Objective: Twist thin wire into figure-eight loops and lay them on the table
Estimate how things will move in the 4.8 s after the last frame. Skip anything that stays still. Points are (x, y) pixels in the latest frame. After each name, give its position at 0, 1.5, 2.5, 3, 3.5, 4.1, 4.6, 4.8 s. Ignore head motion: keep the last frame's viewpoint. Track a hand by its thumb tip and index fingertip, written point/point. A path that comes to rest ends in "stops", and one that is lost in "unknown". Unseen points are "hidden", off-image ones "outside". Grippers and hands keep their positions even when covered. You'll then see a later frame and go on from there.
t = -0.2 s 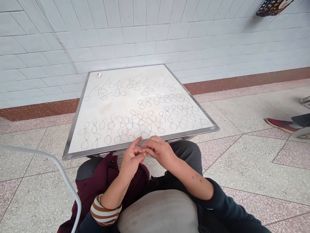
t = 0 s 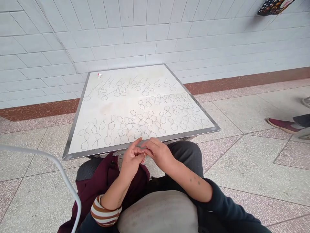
left hand: (146, 153)/(142, 139) (140, 148)/(133, 137) (138, 148)/(131, 137) (137, 147)/(130, 138) (138, 147)/(130, 137) (144, 149)/(134, 135) (146, 150)/(136, 135) (147, 152)/(137, 135)
right hand: (144, 148)/(142, 149) (141, 155)/(144, 146) (138, 158)/(138, 149) (139, 158)/(139, 148) (140, 159)/(140, 144) (144, 146)/(142, 147) (145, 144)/(144, 145) (146, 143)/(145, 145)

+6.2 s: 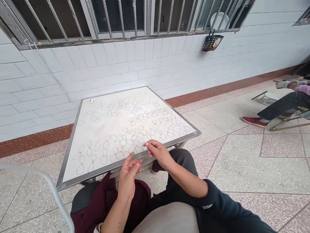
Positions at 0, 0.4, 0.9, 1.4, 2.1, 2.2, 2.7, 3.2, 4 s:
thin dark wire piece: (142, 153) (142, 156) (140, 159) (140, 161) (139, 161) (139, 161) (143, 162) (142, 164) (141, 161)
left hand: (139, 161)/(134, 153) (138, 163)/(134, 154) (137, 163)/(134, 154) (138, 162)/(136, 154) (138, 162)/(135, 154) (137, 161)/(135, 153) (143, 166)/(137, 152) (141, 165)/(136, 153) (141, 164)/(134, 154)
right hand: (145, 143)/(144, 147) (142, 149)/(142, 153) (139, 157)/(138, 155) (140, 160)/(140, 161) (139, 161)/(140, 163) (139, 159)/(140, 161) (142, 158)/(143, 160) (140, 160)/(142, 163) (143, 159)/(139, 155)

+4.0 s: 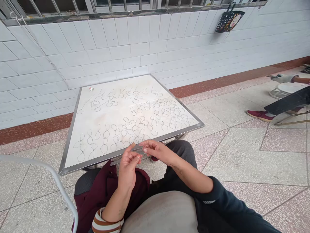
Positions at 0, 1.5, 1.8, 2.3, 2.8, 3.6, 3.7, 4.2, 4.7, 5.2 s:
thin dark wire piece: (141, 151) (140, 149) (134, 156) (135, 157) (133, 156) (132, 156) (132, 156) (132, 156) (133, 150) (132, 152)
left hand: (141, 154)/(134, 144) (137, 153)/(131, 144) (131, 151)/(123, 143) (132, 152)/(125, 144) (131, 152)/(122, 143) (129, 151)/(121, 143) (129, 152)/(121, 143) (131, 151)/(124, 142) stops
right hand: (143, 150)/(139, 146) (143, 146)/(143, 147) (137, 162)/(137, 158) (137, 161)/(138, 160) (136, 160)/(136, 160) (138, 160)/(132, 160) (138, 160)/(131, 160) (137, 160)/(132, 161) (138, 155)/(133, 156) (140, 156)/(135, 155)

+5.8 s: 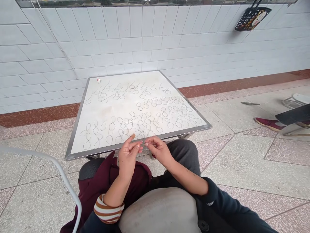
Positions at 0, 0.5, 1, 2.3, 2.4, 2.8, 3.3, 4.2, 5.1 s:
thin dark wire piece: (144, 143) (142, 144) (143, 144) (144, 146) (144, 146) (143, 146) (141, 147) (140, 146) (137, 146)
left hand: (140, 143)/(135, 135) (140, 144)/(134, 136) (139, 144)/(135, 137) (139, 144)/(135, 137) (139, 144)/(135, 137) (142, 145)/(136, 137) (140, 145)/(135, 137) (138, 145)/(134, 137) (135, 144)/(128, 137)
right hand: (146, 144)/(145, 144) (145, 145)/(144, 144) (145, 144)/(144, 144) (146, 145)/(146, 146) (146, 146)/(146, 146) (144, 146)/(145, 147) (145, 147)/(143, 148) (143, 146)/(141, 147) (139, 146)/(140, 146)

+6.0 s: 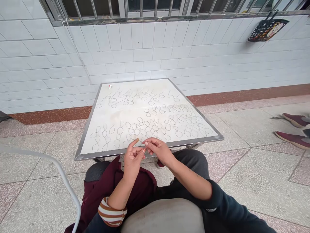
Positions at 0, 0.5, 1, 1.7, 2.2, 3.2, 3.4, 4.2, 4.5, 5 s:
left hand: (145, 149)/(139, 139) (137, 147)/(137, 140) (144, 148)/(144, 141) (146, 151)/(145, 143) (143, 150)/(138, 140) stops
right hand: (145, 143)/(144, 144) (146, 142)/(145, 144) (148, 144)/(144, 143) (148, 146)/(144, 148) (147, 154)/(145, 150) (146, 150)/(145, 147) stops

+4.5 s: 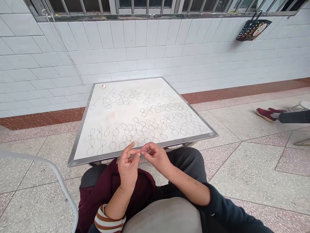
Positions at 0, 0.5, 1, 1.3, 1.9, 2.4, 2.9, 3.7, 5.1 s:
thin dark wire piece: (141, 152) (141, 152) (141, 149) (141, 147) (140, 149) (138, 146) (134, 142) (135, 111) (135, 116)
left hand: (140, 153)/(134, 144) (139, 152)/(133, 143) (139, 148)/(133, 139) (139, 147)/(132, 138) (140, 148)/(134, 139) (138, 148)/(133, 140) (132, 144)/(129, 138) (152, 163)/(156, 162) (147, 171)/(149, 167)
right hand: (143, 152)/(142, 151) (142, 152)/(142, 152) (143, 150)/(142, 149) (141, 145)/(143, 146) (142, 148)/(143, 146) (140, 146)/(141, 145) (137, 140)/(135, 142) (140, 108)/(139, 111) unknown

